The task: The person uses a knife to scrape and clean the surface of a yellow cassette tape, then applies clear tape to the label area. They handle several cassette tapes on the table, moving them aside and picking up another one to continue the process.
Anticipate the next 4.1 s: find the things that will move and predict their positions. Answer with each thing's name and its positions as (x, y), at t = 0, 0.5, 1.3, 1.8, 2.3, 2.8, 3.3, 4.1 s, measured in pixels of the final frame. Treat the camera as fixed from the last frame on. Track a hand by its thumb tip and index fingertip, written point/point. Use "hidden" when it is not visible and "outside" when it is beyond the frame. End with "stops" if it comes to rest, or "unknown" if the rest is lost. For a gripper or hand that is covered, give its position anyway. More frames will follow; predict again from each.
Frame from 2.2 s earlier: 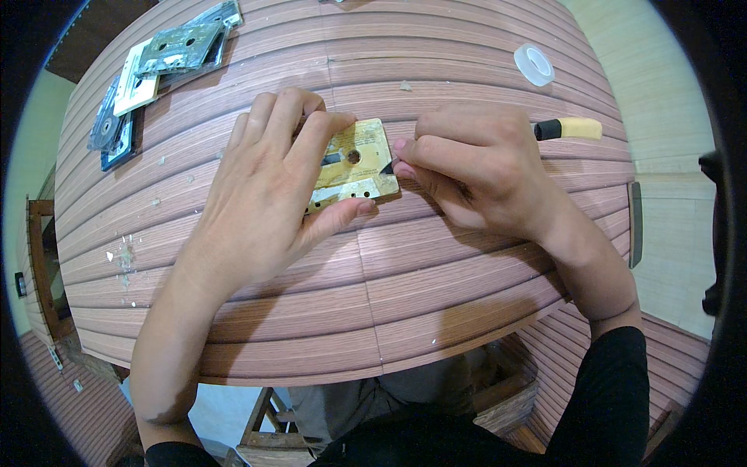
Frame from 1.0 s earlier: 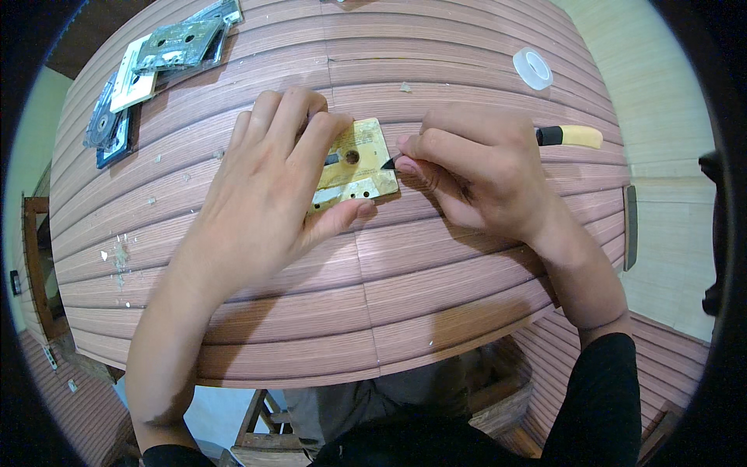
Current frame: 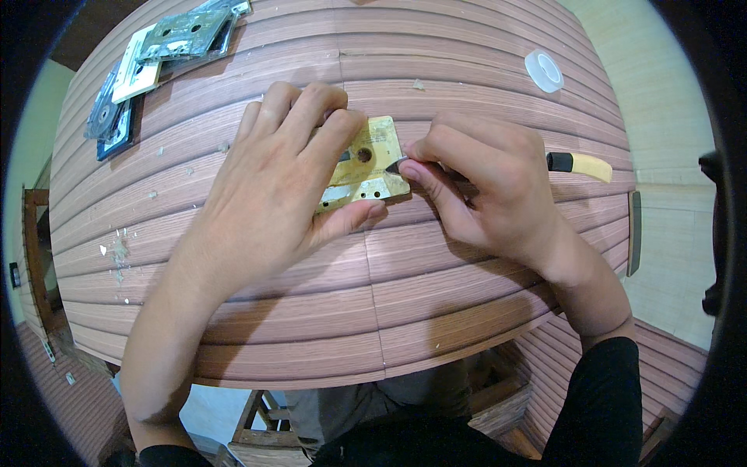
yellow cassette tape: (354, 163) (353, 167) (358, 169) (359, 166) (360, 163) (359, 162) (348, 163) (378, 105)
kitchen knife with a yellow handle: (514, 161) (513, 142) (518, 145) (519, 146) (524, 132) (518, 108) (540, 112) (641, 108)
right hand: (405, 169)/(423, 163) (413, 184)/(421, 172) (402, 208)/(434, 185) (420, 212)/(443, 188) (432, 196)/(452, 162) (441, 104)/(449, 101) (426, 95)/(433, 79) (340, 130)/(343, 48)

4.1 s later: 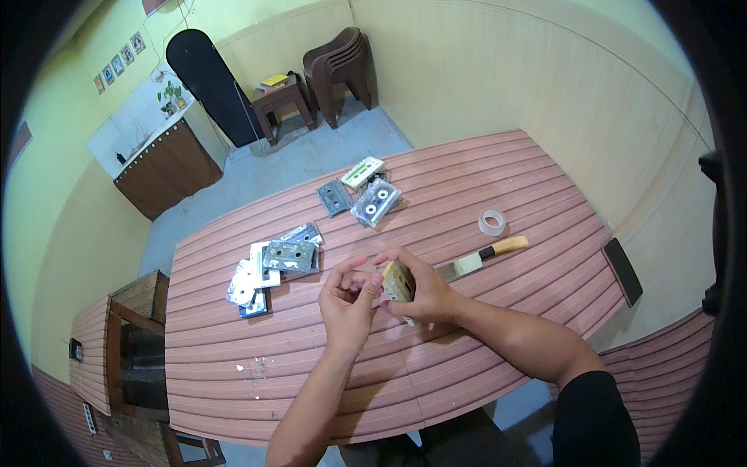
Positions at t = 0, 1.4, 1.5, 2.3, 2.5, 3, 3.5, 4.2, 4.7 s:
yellow cassette tape: (399, 288) (410, 281) (417, 262) (420, 278) (414, 286) (412, 288) (413, 279) (417, 325) (413, 328)
left hand: (369, 269)/(371, 270) (424, 307)/(415, 318) (438, 317)/(427, 326) (366, 277)/(358, 288) (351, 295)/(345, 299) (354, 295)/(350, 275) (415, 321)/(408, 311) (403, 303)/(400, 289) (397, 287)/(394, 291)
right hand: (384, 305)/(376, 262) (400, 237)/(389, 261) (403, 234)/(390, 257) (419, 251)/(375, 268) (418, 259)/(356, 269) (413, 258)/(359, 270) (418, 254)/(365, 256) (414, 326)/(377, 323) (404, 329)/(375, 320)

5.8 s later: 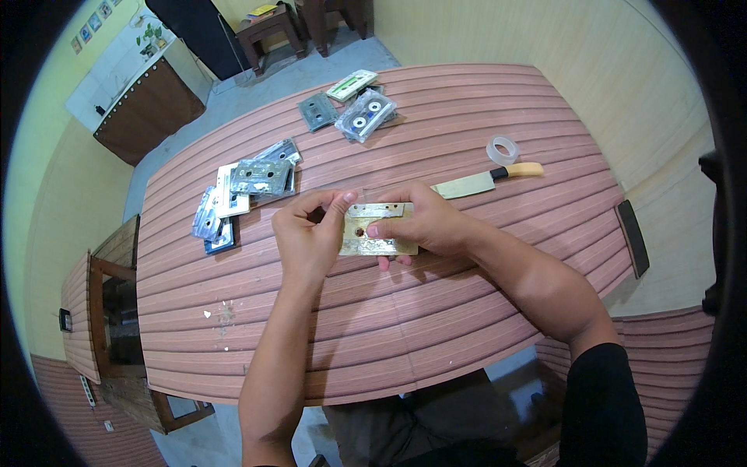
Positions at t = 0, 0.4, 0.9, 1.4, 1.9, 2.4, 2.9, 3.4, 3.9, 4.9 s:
yellow cassette tape: (378, 229) (381, 224) (379, 229) (383, 220) (376, 220) (375, 222) (376, 223) (372, 220) (359, 180) (360, 202)
left hand: (347, 194)/(346, 201) (351, 200)/(350, 199) (345, 194)/(340, 199) (351, 189)/(347, 200) (315, 198)/(294, 215) (319, 199)/(320, 182) (346, 212)/(345, 199) (351, 189)/(358, 187) (343, 185)/(326, 155) (331, 195)/(328, 171)
right hand: (365, 235)/(363, 232) (368, 226)/(361, 223) (365, 232)/(363, 229) (370, 200)/(362, 209) (369, 215)/(363, 215) (367, 218)/(359, 213) (367, 219)/(359, 214) (366, 197)/(359, 200) (368, 192)/(366, 180) (363, 235)/(362, 216)

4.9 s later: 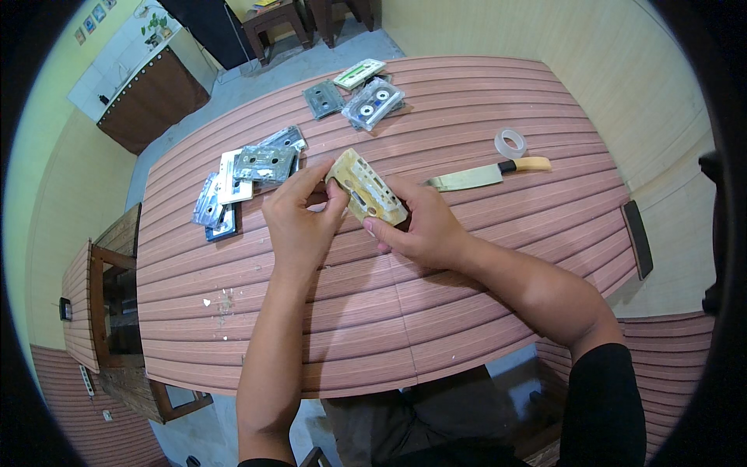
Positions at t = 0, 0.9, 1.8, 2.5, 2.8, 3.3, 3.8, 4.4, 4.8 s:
yellow cassette tape: (365, 190) (369, 193) (361, 205) (355, 217) (388, 222) stops
kitchen knife with a yellow handle: (488, 173) (488, 173) (488, 173) (489, 176) (475, 159) (460, 168) (462, 172) (463, 178) (462, 183)
left hand: (336, 183)/(333, 158) (347, 175)/(335, 161) (350, 173)/(342, 162) (371, 248)/(349, 186) (394, 268)/(375, 158) (396, 273)/(368, 154) (402, 267)/(370, 152) (401, 261)/(373, 161) (397, 268)/(374, 160)
right hand: (368, 224)/(367, 205) (367, 224)/(367, 204) (364, 227)/(356, 199) (454, 184)/(454, 170) (436, 159)/(430, 146) (411, 178)/(406, 167) (415, 185)/(398, 172) stops

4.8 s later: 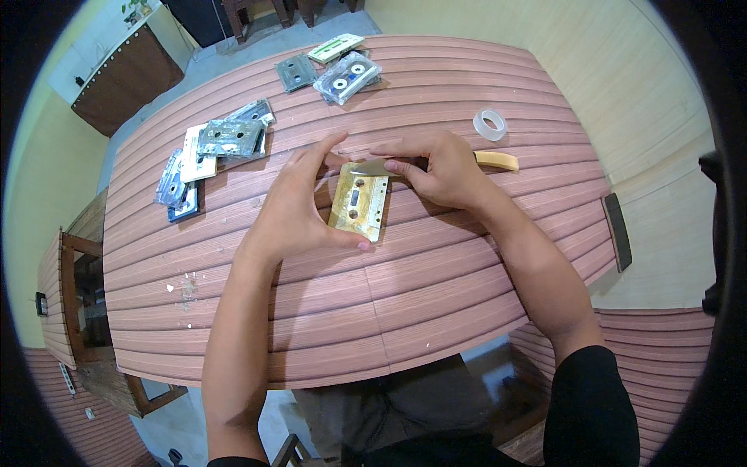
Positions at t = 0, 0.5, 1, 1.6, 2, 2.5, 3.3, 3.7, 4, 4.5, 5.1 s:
yellow cassette tape: (360, 202) (360, 201) (362, 202) (360, 205) (361, 204) (361, 204) (362, 205) (362, 204) (363, 203) (350, 187) (349, 192)
kitchen knife with a yellow handle: (439, 161) (438, 155) (438, 158) (432, 152) (430, 153) (428, 163) (440, 160) (441, 161) (441, 161) (452, 149) (431, 160)
left hand: (367, 250)/(345, 135) (371, 247)/(347, 137) (366, 253)/(357, 145) (354, 183)/(351, 170) (320, 171)/(310, 171) (294, 228)/(288, 200) (352, 250)/(353, 168) (350, 223)/(360, 167) (351, 225)/(357, 167) (347, 204)/(304, 190) (344, 218)/(344, 141)
right hand: (390, 166)/(374, 150) (390, 163)/(372, 146) (391, 162)/(381, 148) (378, 170)/(377, 156) (378, 166)/(377, 155) (373, 176)/(368, 162) (387, 187)/(382, 176) (393, 184)/(389, 175) (392, 181)/(386, 170) (400, 160)/(400, 150) (379, 187)/(376, 169)

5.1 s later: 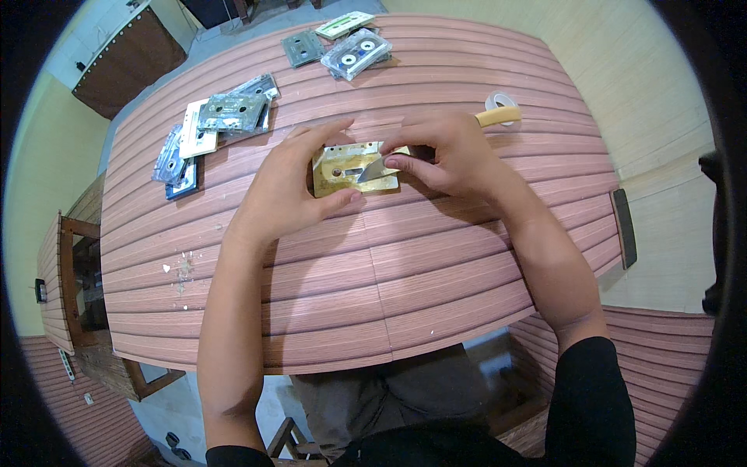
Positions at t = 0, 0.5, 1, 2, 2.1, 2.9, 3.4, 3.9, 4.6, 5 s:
kitchen knife with a yellow handle: (444, 138) (443, 138) (444, 146) (435, 161) (434, 162) (448, 153) (438, 168) (448, 156) (440, 165) (436, 163)
left hand: (349, 197)/(352, 117) (335, 193)/(341, 113) (340, 193)/(337, 118) (341, 195)/(337, 126) (341, 195)/(337, 125) (329, 194)/(329, 122) (327, 192)/(332, 120) (319, 201)/(333, 121) (328, 196)/(333, 121) (327, 195)/(335, 123)
right hand: (387, 165)/(383, 147) (389, 162)/(377, 149) (392, 164)/(366, 154) (374, 172)/(354, 162) (373, 172)/(354, 163) (388, 174)/(365, 164) (377, 180)/(355, 170) (388, 157)/(368, 140) (381, 180)/(364, 170) (380, 183)/(363, 167)

